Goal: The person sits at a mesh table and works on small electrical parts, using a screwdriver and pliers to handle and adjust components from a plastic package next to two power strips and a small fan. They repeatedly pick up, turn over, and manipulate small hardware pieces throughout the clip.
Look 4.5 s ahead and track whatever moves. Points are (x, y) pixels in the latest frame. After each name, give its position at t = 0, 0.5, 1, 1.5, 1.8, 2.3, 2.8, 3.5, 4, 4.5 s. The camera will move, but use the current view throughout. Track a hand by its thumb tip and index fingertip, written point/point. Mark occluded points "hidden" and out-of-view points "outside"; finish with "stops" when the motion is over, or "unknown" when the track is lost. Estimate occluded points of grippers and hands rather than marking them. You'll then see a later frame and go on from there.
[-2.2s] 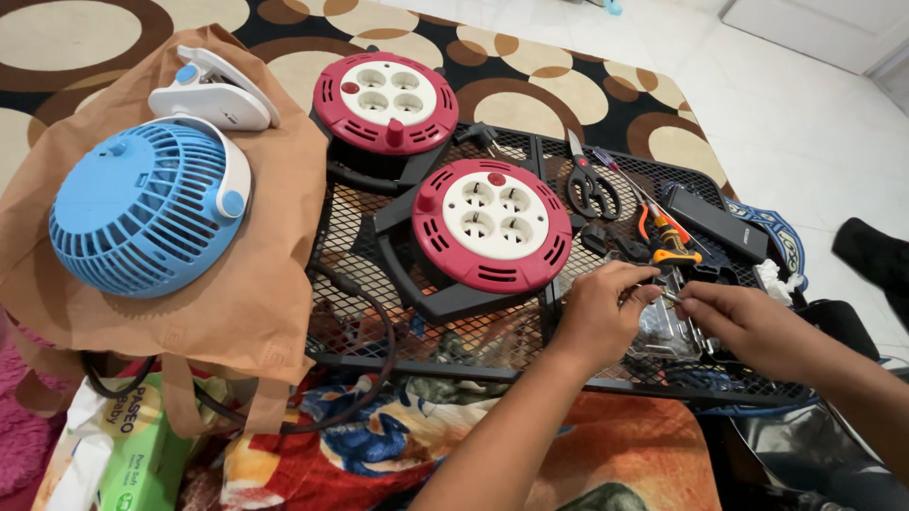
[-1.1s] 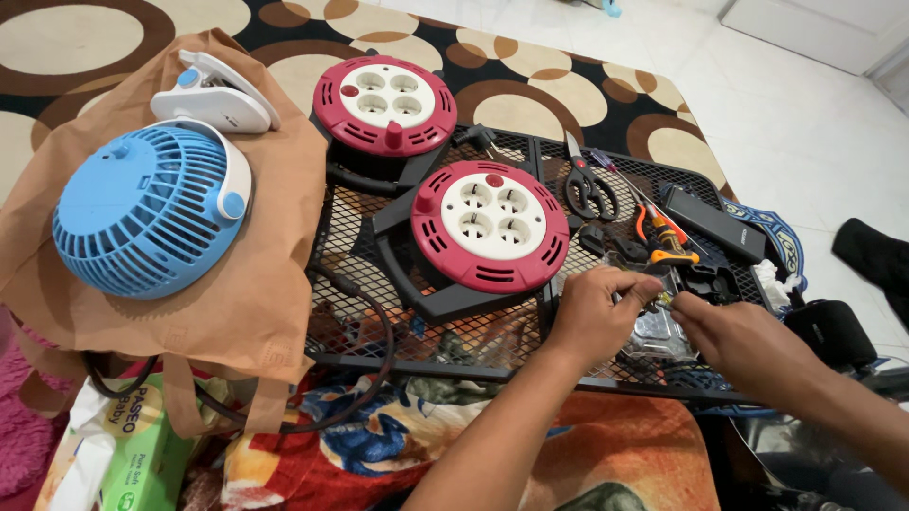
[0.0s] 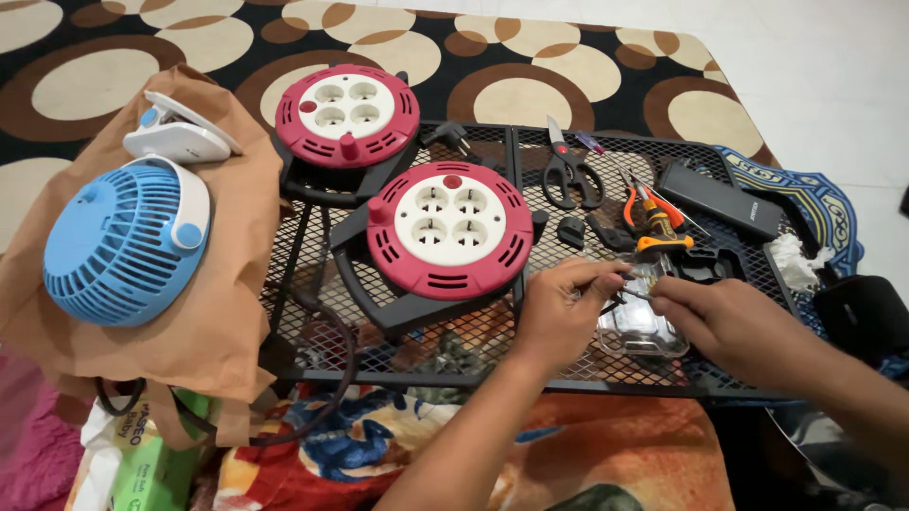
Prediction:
thin metal screwdriver: (656, 302) (685, 325) (716, 313) (704, 292) (693, 287) (698, 292) (677, 287) (693, 286) (697, 289) (664, 291)
small black plug insert: (622, 282) (624, 278) (641, 270) (654, 265) (648, 266) (640, 262) (636, 266) (640, 265) (632, 262) (614, 268)
left hand: (623, 278)/(626, 266) (625, 275)/(631, 263) (642, 264)/(648, 256) (652, 254)/(660, 253) (647, 254)/(651, 253) (642, 248)/(653, 247) (634, 242)/(630, 268) (642, 252)/(646, 252) (632, 242)/(641, 244) (609, 251)/(603, 272)
right hand: (655, 312)/(654, 304) (670, 305)/(662, 333) (706, 287)/(700, 325) (706, 290)/(693, 309) (691, 296)/(694, 294) (701, 284)/(693, 319) (723, 319)/(694, 287) (697, 294)/(698, 294) (697, 283)/(697, 312) (669, 308)/(683, 297)

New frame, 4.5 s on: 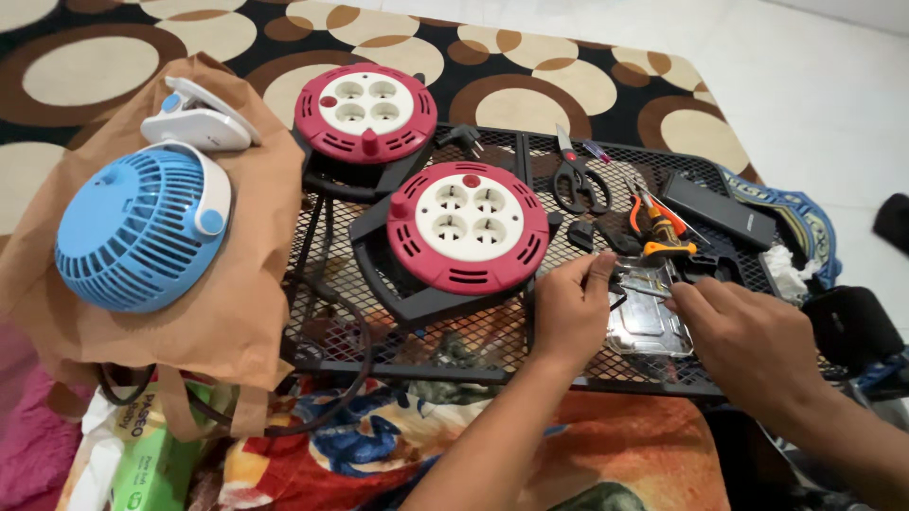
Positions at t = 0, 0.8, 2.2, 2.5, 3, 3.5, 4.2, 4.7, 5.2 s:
thin metal screwdriver: (665, 297) (670, 314) hidden hidden hidden hidden hidden hidden hidden
small black plug insert: (616, 274) (620, 280) (648, 266) (643, 271) (621, 288) (615, 297) (630, 292) stops
left hand: (612, 256)/(605, 277) (618, 269)/(625, 267) (634, 243)/(641, 264) (631, 246)/(646, 258) (619, 259)/(624, 271) (611, 259)/(612, 275) (631, 274)/(631, 286) (638, 282)/(630, 290) (629, 297)/(641, 273)
right hand: (669, 313)/(682, 303) (667, 302)/(647, 317) (663, 284)/(670, 268) (662, 280)/(665, 262) (623, 310)/(637, 294) (616, 317)/(630, 309) (635, 304)/(640, 301) (633, 302)/(637, 295) (641, 298)/(642, 293)

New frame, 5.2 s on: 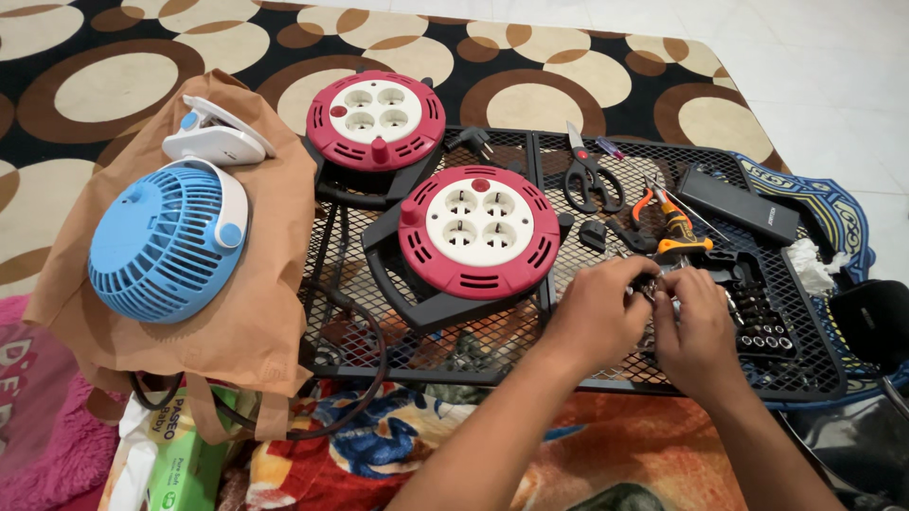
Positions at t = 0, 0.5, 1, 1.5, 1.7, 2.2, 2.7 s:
small black plug insert: (650, 287) (646, 293) (646, 294) (628, 297) (624, 296) (621, 300) (633, 276)
left hand: (644, 295)/(655, 270) (640, 310)/(642, 279) (644, 305)/(645, 273) (624, 314)/(632, 278) (618, 312)/(629, 277) (619, 317)/(623, 280) (636, 289)/(629, 262)
right hand: (657, 295)/(658, 290) (659, 297)/(661, 294) (666, 296)/(666, 293) (645, 303)/(646, 302) (638, 303)/(640, 300) (652, 300)/(664, 293) (661, 297)/(669, 285)

